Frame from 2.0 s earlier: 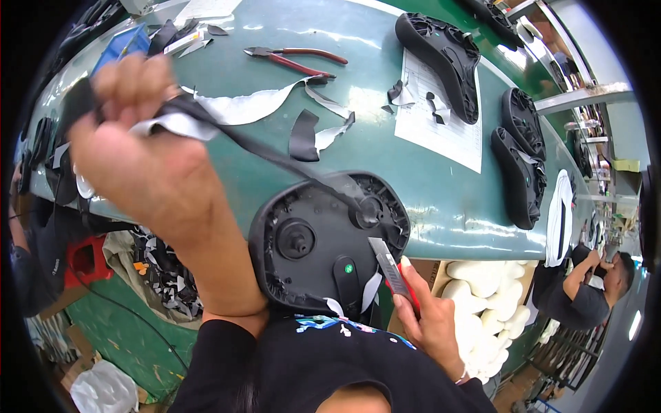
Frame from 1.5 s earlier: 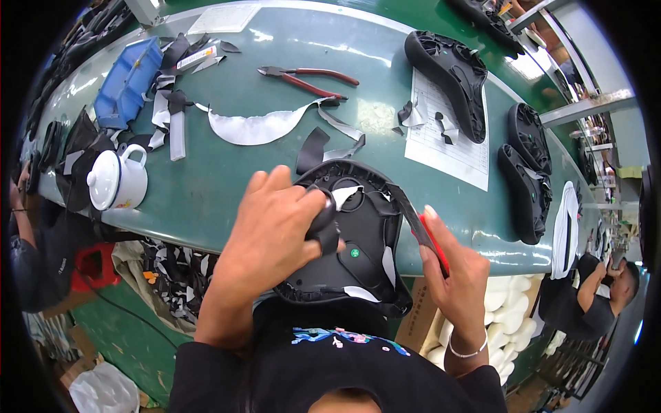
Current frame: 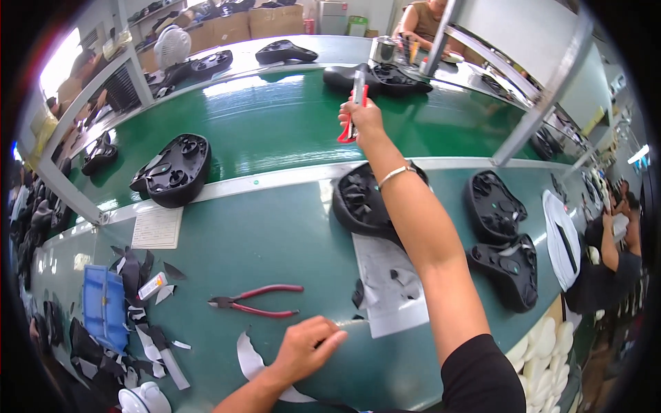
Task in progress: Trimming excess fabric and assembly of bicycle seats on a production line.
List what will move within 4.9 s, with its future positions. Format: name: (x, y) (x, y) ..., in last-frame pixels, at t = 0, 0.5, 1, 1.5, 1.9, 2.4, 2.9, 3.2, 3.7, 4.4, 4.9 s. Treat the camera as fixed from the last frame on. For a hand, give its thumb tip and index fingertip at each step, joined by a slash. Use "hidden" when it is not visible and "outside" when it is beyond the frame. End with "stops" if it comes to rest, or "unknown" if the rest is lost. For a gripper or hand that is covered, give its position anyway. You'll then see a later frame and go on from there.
red utility knife: (355, 105) (347, 89) (352, 85) outside (394, 358) (390, 375) (412, 401) (412, 340) (374, 394) (396, 390) (364, 375)
black bicycle seat: (344, 78) (331, 75) (326, 73) (346, 366) outside outside outside outside outside outside outside
short black fabric scrap: hidden hidden hidden hidden hidden hidden (346, 395) (369, 363) (332, 380) (285, 393) (285, 393)
left hand: (344, 336)/(336, 337) (353, 342)/(342, 345) (340, 330)/(332, 335) (256, 323)/(278, 297) (277, 380)/(283, 347) (290, 375)/(287, 359) (254, 407)/(254, 385) (244, 410)/(214, 396) (337, 395)/(324, 398) (301, 378)/(286, 373) (299, 378)/(287, 375)
right hand: (342, 103)/(349, 96) (340, 80)/(349, 77) (341, 78)/(350, 72) outside (397, 369)/(399, 346) (406, 378)/(374, 379) outside/(402, 393) (393, 368)/(395, 334) (396, 395)/(375, 386) (411, 401)/(383, 389) (378, 388)/(378, 363)

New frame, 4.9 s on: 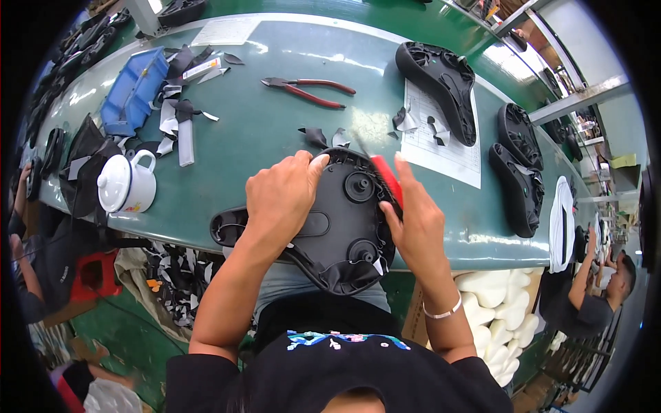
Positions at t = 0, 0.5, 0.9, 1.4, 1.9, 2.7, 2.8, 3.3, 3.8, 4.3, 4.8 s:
red utility knife: (385, 180) (424, 187) (420, 182) (405, 208) (404, 238) (385, 277) (411, 268) (455, 102) outside outside (400, 27)
black bicycle seat: (325, 220) (321, 216) (323, 204) (336, 224) (336, 224) (336, 224) (336, 224) outside outside stops
black bicycle seat: (455, 11) (455, 11) (455, 11) (455, 11) (455, 11) (455, 11) (455, 11) (455, 11) (455, 11) outside (324, 59)
long black and white fabric strip: hidden (395, 213) (363, 186) (318, 141) (130, 161) (141, 127) (233, 86) (262, 80) (274, 92) (294, 97) (294, 97)
left hand: (321, 160)/(302, 170) (311, 155)/(292, 167) (363, 181)/(359, 179) (315, 135)/(318, 136) (177, 130)/(182, 146) (150, 97)/(166, 102) (282, 128)/(255, 117) (285, 84)/(291, 90) (328, 117)/(320, 113) (323, 115)/(315, 112) (261, 75)/(302, 80)
right hand: (390, 208)/(406, 161) (409, 215)/(412, 174) (409, 204)/(423, 165) (429, 229)/(415, 196) (433, 263)/(410, 231) (387, 301)/(398, 265) (408, 283)/(419, 255) (438, 102)/(451, 96) outside outside (386, 40)/(384, 32)

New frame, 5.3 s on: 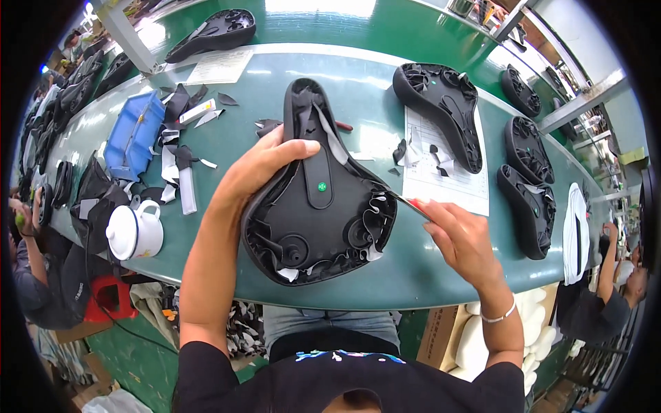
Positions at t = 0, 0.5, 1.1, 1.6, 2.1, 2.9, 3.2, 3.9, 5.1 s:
red utility knife: (415, 206) (391, 277) (435, 181) (387, 220) (384, 204) (424, 238) (421, 260) (405, 314) (427, 52)
black bicycle seat: (318, 201) (310, 231) (312, 245) (315, 248) (337, 279) stops
black bicycle seat: (519, 90) (519, 90) (519, 90) (519, 90) (519, 90) (519, 90) (519, 90) (519, 90) (438, 49)
short black fabric scrap: hidden (372, 231) (389, 209) (348, 174) (334, 169) (281, 179) stops
long black and white fabric strip: hidden hidden hidden hidden hidden (190, 283) (299, 209) (182, 179) (209, 173)
left hand: (316, 141)/(329, 132) (279, 187)/(280, 176) (277, 227)/(245, 193) (350, 201)/(332, 210) (334, 168)/(324, 158) (98, 251)/(152, 307) (306, 237)/(307, 203) (60, 231)/(78, 221) (380, 187)/(374, 185)
right hand: (427, 221)/(423, 190) (392, 291)/(396, 256) (409, 208)/(422, 166) (405, 246)/(392, 211) (399, 237)/(390, 199) (438, 253)/(403, 236) (448, 283)/(426, 248) (403, 333)/(410, 296) (418, 42)/(422, 51)

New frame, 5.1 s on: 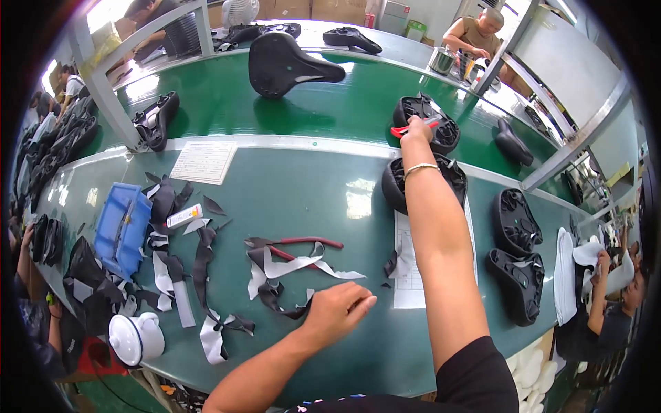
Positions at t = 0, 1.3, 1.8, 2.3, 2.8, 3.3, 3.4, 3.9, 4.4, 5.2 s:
red utility knife: (415, 127) (393, 337) (394, 391) (413, 318) (379, 341) (377, 338) (378, 365) (396, 351) (378, 356) (393, 344)
black bicycle seat: (426, 122) (316, 366) (299, 379) (319, 377) (317, 376) (311, 355) (311, 355) (311, 355) (313, 401) (309, 357)
long black and white fabric strip: hidden hidden (369, 351) (378, 320) (334, 299) (329, 273) (303, 272) (253, 397) (328, 340) hidden
left hand: (373, 301)/(367, 297) (309, 318)/(305, 303) (260, 348)/(265, 330) (303, 357)/(280, 331) (348, 331)/(343, 336) (330, 292)/(313, 297) (292, 272)/(292, 284) (170, 395)/outside (321, 356)/(307, 356) (299, 375)/(274, 333)
right hand: (406, 118)/(410, 125) (414, 347)/(392, 338) (393, 401)/(398, 377) (389, 345)/(402, 304) (397, 362)/(381, 342) (390, 359)/(383, 333) (394, 377)/(386, 353) (409, 358)/(375, 355) (410, 370)/(383, 352) (411, 368)/(401, 343)

